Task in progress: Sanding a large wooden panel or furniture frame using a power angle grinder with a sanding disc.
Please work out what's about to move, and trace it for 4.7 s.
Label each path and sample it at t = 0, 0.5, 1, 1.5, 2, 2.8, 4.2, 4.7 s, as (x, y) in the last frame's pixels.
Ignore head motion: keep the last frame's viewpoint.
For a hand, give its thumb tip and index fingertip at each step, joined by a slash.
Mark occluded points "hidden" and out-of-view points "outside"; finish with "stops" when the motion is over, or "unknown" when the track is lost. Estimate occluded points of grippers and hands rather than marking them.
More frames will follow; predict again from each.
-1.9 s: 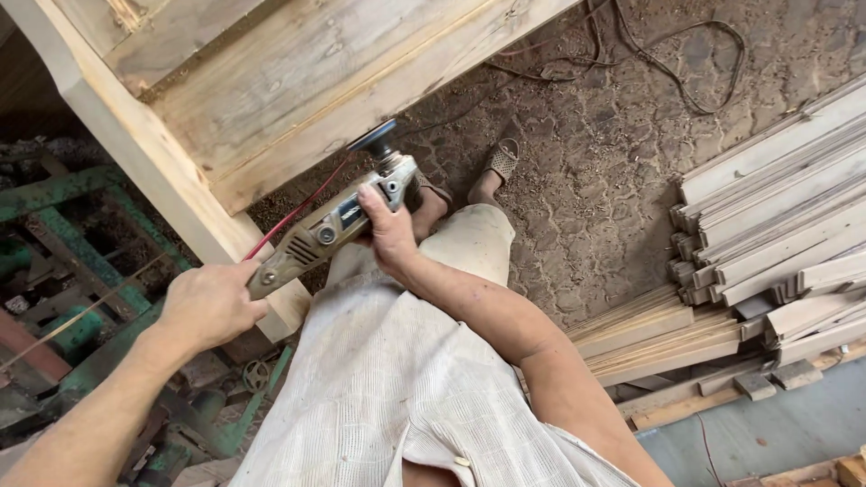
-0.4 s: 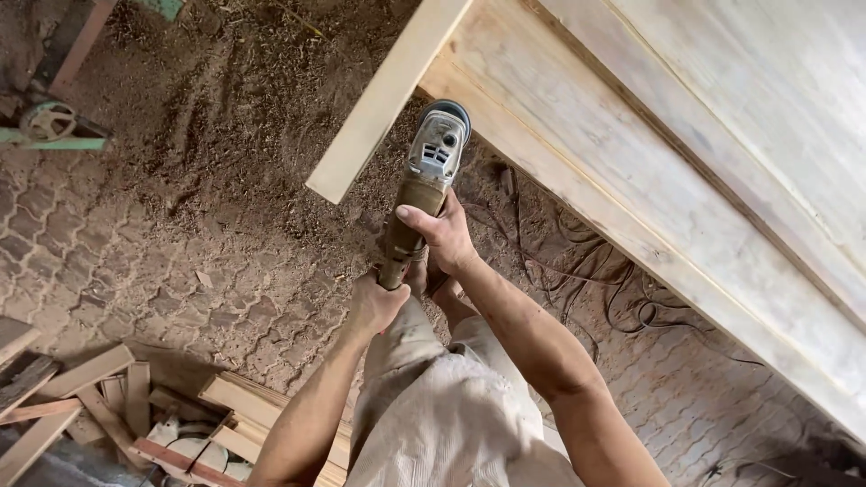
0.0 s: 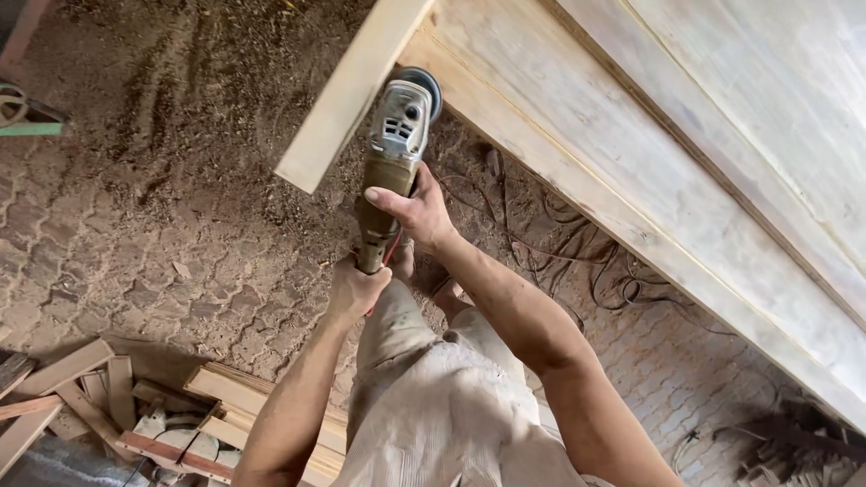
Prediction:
corded angle grinder with sanding disc: (391, 170) (501, 271) (679, 397) (715, 382) (845, 441) outside (844, 462) (845, 462)
left hand: (389, 269)/(378, 272) (467, 346)/(452, 342) (593, 421)/(571, 413) (634, 435)/(624, 432) (759, 475)/(742, 463) outside/(767, 485) outside outside
right hand: (361, 197)/(386, 171) (489, 305)/(504, 276) (692, 413)/(685, 397) (739, 426)/(732, 398) outside outside (858, 456)/(836, 435) (857, 452)/(827, 426)

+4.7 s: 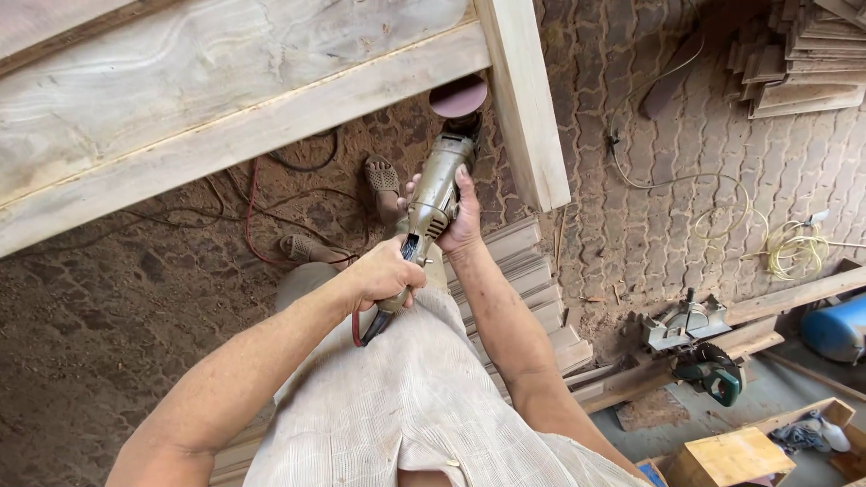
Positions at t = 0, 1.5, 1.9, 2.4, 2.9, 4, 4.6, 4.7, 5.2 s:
corded angle grinder with sanding disc: (433, 200) (165, 301) (0, 392) outside outside (71, 371) outside outside outside
left hand: (421, 284)/(422, 262) (143, 389)/(155, 369) outside outside outside (65, 456)/(71, 435) outside outside outside
right hand: (465, 164)/(428, 163) (182, 262)/(184, 269) (4, 362)/(29, 365) outside outside (66, 354)/(93, 352) outside outside outside

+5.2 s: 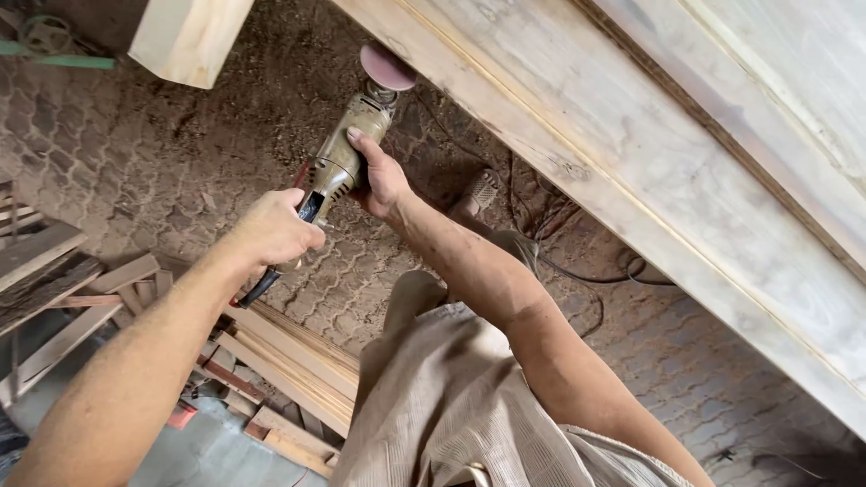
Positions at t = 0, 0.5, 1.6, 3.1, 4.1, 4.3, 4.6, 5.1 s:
corded angle grinder with sanding disc: (342, 153) (546, 285) outside outside outside outside outside outside
left hand: (321, 247)/(308, 224) (505, 359)/(495, 333) outside outside outside outside outside outside
right hand: (350, 130)/(348, 141) (560, 271)/(541, 267) outside outside outside outside outside outside

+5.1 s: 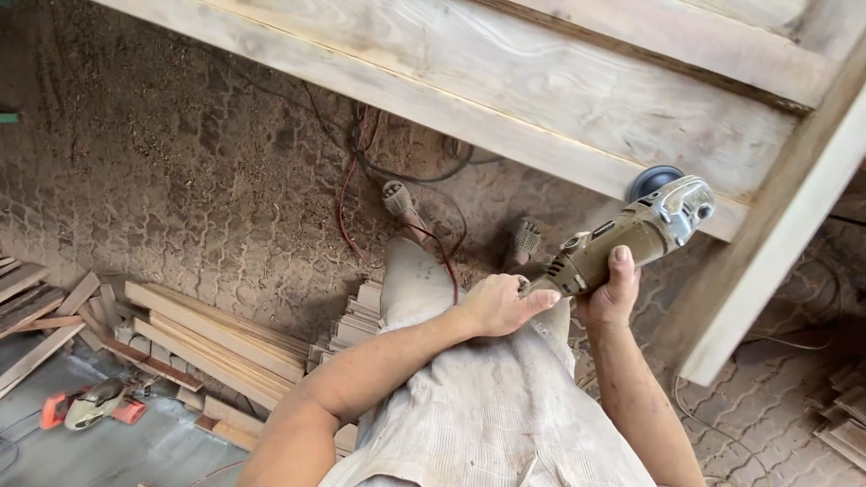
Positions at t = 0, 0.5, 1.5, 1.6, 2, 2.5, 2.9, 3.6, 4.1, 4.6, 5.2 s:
corded angle grinder with sanding disc: (620, 246) (330, 161) (509, 196) (462, 165) (192, 84) outside outside outside outside outside outside
left hand: (560, 301)/(515, 318) (304, 239)/(306, 265) (448, 221)/(422, 255) (405, 193)/(383, 228) (164, 151)/(160, 180) outside outside outside outside outside outside
right hand: (620, 243)/(617, 233) (290, 169)/(303, 156) (518, 194)/(557, 167) (471, 155)/(506, 136) (177, 73)/(199, 74) outside outside outside outside outside outside

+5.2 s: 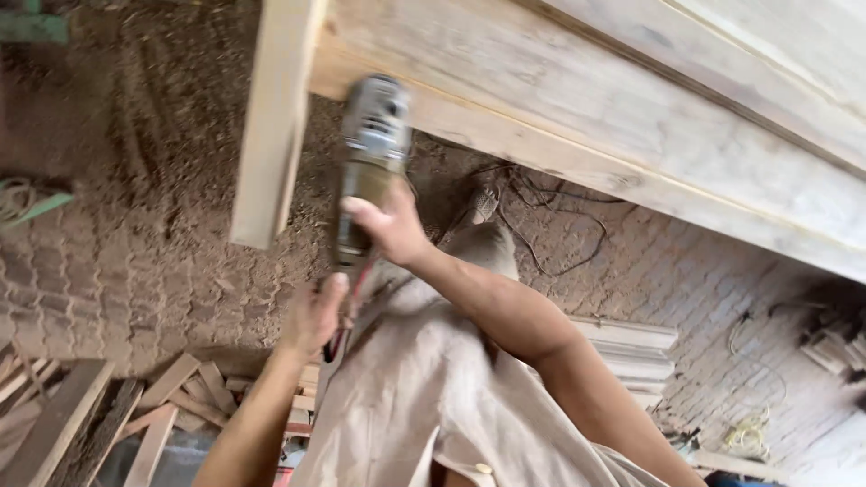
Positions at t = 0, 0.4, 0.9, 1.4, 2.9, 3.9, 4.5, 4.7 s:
corded angle grinder with sanding disc: (367, 185) (437, 242) (760, 310) (529, 245) (633, 108) (445, 42) (538, 83) (586, 77)
left hand: (345, 271)/(358, 311) (404, 322)/(413, 333) (720, 349)/(657, 349) (468, 309)/(448, 332) (602, 195)/(593, 256) (416, 147)/(421, 189) (499, 175)/(494, 221) (541, 180)/(533, 229)
right hand: (342, 201)/(354, 174) (447, 269)/(442, 236) (757, 301)/(747, 287) (502, 249)/(493, 248) (630, 131)/(609, 108) (406, 58)/(404, 40) (509, 89)/(500, 76) (562, 98)/(548, 94)

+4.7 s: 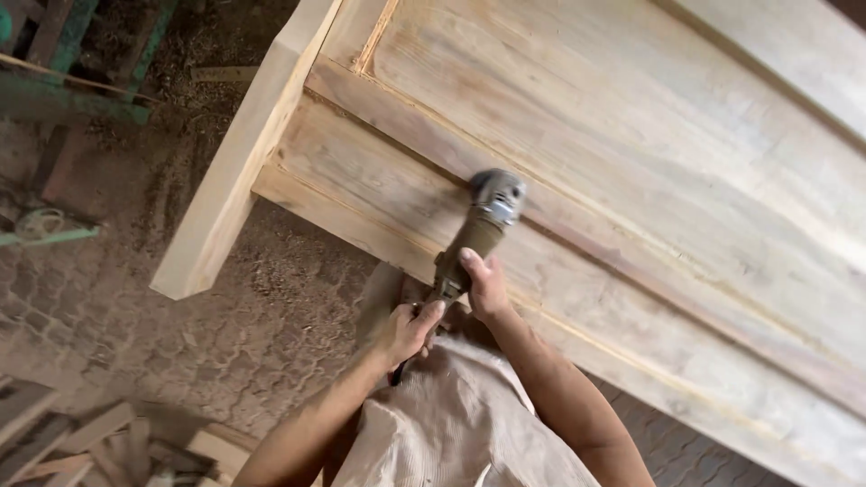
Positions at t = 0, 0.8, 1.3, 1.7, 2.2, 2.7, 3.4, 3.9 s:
corded angle grinder with sanding disc: (475, 239) (316, 146) (317, 155) outside outside outside outside outside
left hand: (439, 305)/(431, 343) (347, 229)/(354, 270) (319, 238)/(332, 270) outside/(400, 29) outside outside (370, 17)/(368, 68) outside/(404, 3)
right hand: (451, 251)/(447, 246) (286, 168)/(295, 168) (300, 175)/(308, 172) outside outside outside outside outside

